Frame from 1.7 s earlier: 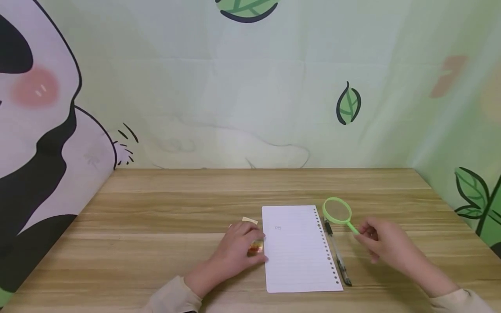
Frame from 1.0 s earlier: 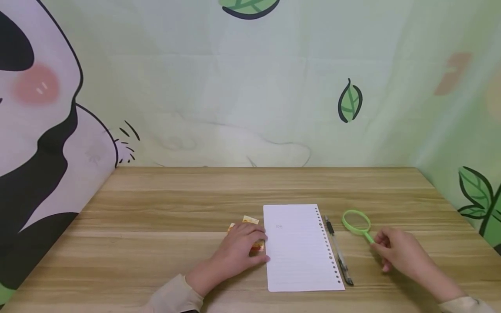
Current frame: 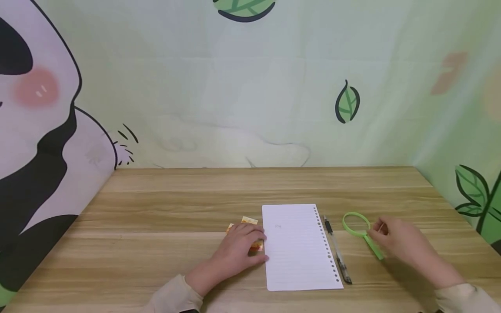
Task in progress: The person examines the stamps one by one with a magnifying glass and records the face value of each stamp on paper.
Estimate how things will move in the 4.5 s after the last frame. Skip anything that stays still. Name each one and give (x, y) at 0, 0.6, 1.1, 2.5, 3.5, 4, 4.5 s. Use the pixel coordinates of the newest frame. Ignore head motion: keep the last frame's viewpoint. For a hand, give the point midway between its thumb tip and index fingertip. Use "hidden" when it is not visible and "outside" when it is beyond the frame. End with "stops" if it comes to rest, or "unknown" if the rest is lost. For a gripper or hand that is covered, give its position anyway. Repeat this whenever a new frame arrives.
black and clear pen: (337, 250) (337, 250) (337, 250) (325, 223) (324, 210) (323, 206) (321, 213)
right hand: (357, 227) (325, 223) (313, 227) (316, 206) (299, 200) (293, 200) (287, 206)

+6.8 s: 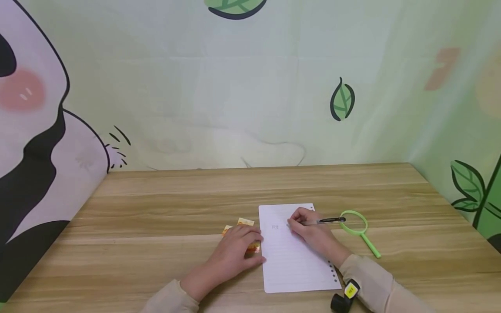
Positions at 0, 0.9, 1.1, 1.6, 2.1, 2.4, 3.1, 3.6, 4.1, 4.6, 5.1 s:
right hand: (283, 218) (286, 219) (287, 219) (287, 218) (289, 219) (290, 218) stops

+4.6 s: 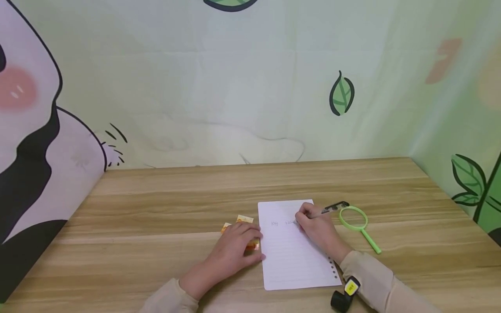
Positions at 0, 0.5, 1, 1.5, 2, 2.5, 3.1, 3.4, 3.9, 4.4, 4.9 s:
black and clear pen: (321, 212) (322, 212) (322, 209) (324, 208) (325, 205) (328, 206) (337, 205) (341, 212) (332, 227) (345, 229) (343, 235)
right hand: (292, 214) (292, 213) (293, 213) (294, 212) (293, 205) (296, 203) (302, 203) (306, 205) (319, 202) (328, 195) (324, 198)

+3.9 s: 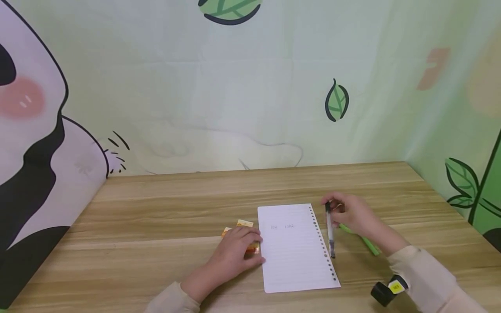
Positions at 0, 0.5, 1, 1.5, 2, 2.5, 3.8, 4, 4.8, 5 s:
green magnifying glass: (359, 233) (359, 233) (359, 233) (359, 233) (359, 233) (359, 233) (359, 233) (354, 227) (352, 217) (347, 210)
black and clear pen: (330, 230) (346, 232) (344, 238) (342, 251) (340, 256) stops
left hand: (260, 243) (259, 243) (259, 243) (259, 243) (259, 244) (258, 239) (231, 227) stops
right hand: (317, 205) (325, 198) (322, 201) (319, 217) (318, 223) (329, 216) (355, 236) (354, 238) (357, 227) (354, 220)

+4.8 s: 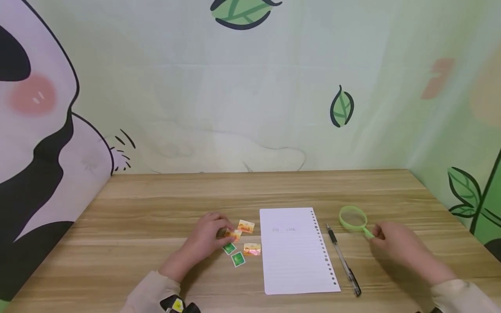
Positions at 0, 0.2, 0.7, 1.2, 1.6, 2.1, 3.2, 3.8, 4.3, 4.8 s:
green magnifying glass: (357, 221) (353, 214) (334, 198) (297, 198) (267, 214) (247, 229) (245, 234) (246, 231) (271, 212) (312, 193)
left hand: (233, 229) (232, 229) (233, 229) (233, 229) (233, 229) (230, 229) (230, 229) (230, 229) (235, 226) (247, 230)
right hand: (359, 232) (356, 225) (340, 211) (306, 208) (281, 221) (265, 231) (263, 233) (265, 232) (284, 221) (317, 210)

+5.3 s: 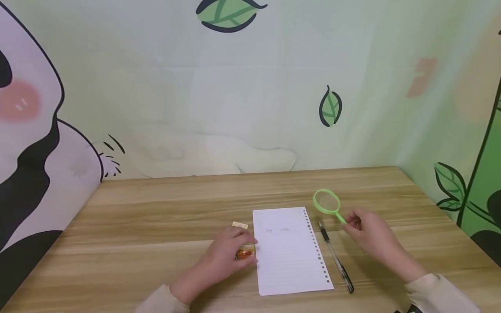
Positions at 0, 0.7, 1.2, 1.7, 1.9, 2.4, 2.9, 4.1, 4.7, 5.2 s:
green magnifying glass: (330, 205) (349, 225) (350, 228) (347, 222) (347, 222) (347, 222) (347, 222) (347, 222) (347, 222) hidden
black and clear pen: (336, 256) (336, 256) (336, 256) (336, 256) (336, 256) (336, 256) (336, 256) (333, 244) (317, 232) (311, 228)
right hand: (334, 221) (350, 238) (351, 241) (348, 230) (340, 231) (324, 232) (318, 235) (314, 227) (307, 213) (302, 215)

